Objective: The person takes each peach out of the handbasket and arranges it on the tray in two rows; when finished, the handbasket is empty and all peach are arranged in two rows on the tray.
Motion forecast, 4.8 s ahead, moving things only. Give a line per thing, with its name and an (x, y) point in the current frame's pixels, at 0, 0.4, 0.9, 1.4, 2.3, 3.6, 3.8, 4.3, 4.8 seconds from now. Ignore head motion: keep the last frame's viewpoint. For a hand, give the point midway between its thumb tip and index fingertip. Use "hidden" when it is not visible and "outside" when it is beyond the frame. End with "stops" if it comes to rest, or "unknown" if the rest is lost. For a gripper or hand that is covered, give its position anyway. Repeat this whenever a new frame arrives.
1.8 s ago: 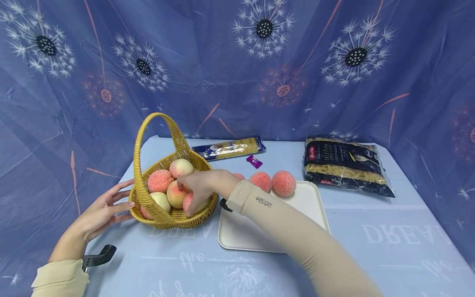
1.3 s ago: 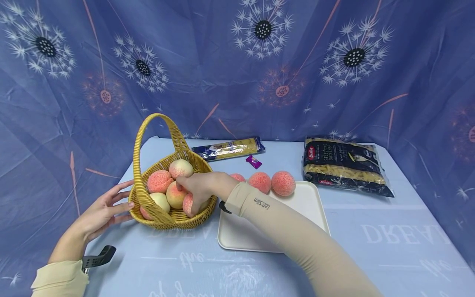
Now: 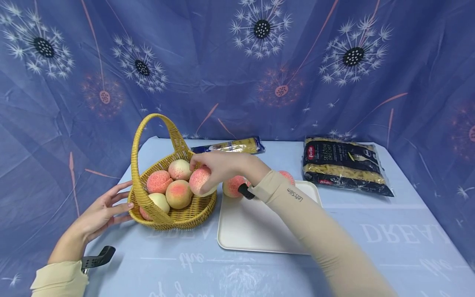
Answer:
pink and cream peach: (203, 182) (219, 168) (250, 162) (278, 164) (308, 178) (308, 188) stops
right hand: (194, 184) (214, 169) (246, 163) (276, 163) (307, 177) (305, 188) (305, 188) (306, 188) (306, 181)

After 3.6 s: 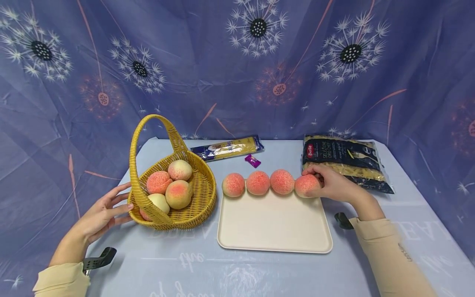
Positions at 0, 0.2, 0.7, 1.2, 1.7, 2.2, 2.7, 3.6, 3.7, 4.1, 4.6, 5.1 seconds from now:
right hand: (304, 187) (304, 187) (305, 186) (305, 180) (282, 163) (240, 158) (200, 163) (170, 196) stops

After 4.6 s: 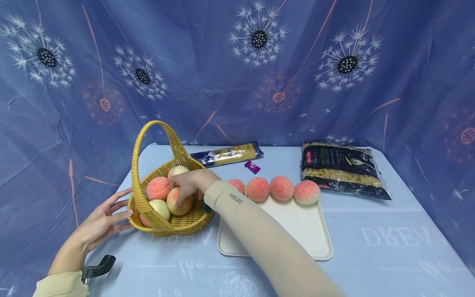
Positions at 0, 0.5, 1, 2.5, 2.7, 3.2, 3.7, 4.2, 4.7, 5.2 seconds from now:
yellow peach with red blush: (180, 201) (180, 202) (180, 190) (229, 191) (234, 199) (237, 209) (236, 215) (235, 216) (235, 218) (234, 220)
right hand: (172, 201) (172, 201) (174, 190) (225, 191) (230, 198) (234, 209) (233, 216) (232, 217) (231, 220) (228, 220)

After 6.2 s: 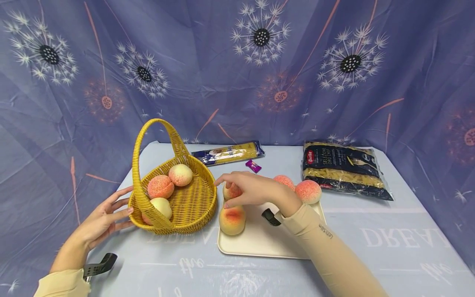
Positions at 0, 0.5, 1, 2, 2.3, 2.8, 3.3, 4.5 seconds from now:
pale yellow and pink peach: (157, 210) (157, 210) (157, 210) (166, 210) (171, 209) (181, 197) (189, 182) (238, 176)
right hand: (217, 198) (172, 190) (156, 202) (155, 215) (160, 216) (169, 201) (180, 185) (234, 174)

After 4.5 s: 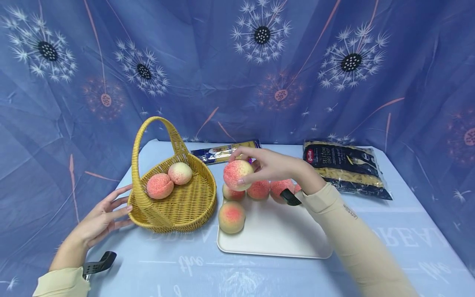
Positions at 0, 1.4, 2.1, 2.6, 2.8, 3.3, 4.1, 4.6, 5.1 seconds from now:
pale yellow and pink peach: (238, 175) (265, 200) (264, 213) (260, 215) stops
right hand: (234, 173) (264, 197) (261, 213) (259, 216) (257, 216) (256, 215) (257, 214) (258, 214) (261, 219)

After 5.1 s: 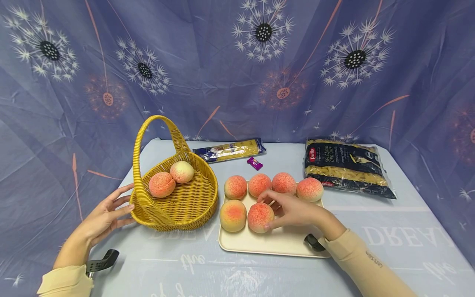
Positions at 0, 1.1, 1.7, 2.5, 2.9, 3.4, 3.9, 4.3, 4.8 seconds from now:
right hand: (262, 218) (260, 218) (261, 213) (198, 179) (167, 176) (154, 181) (157, 184) (159, 188) (161, 191)

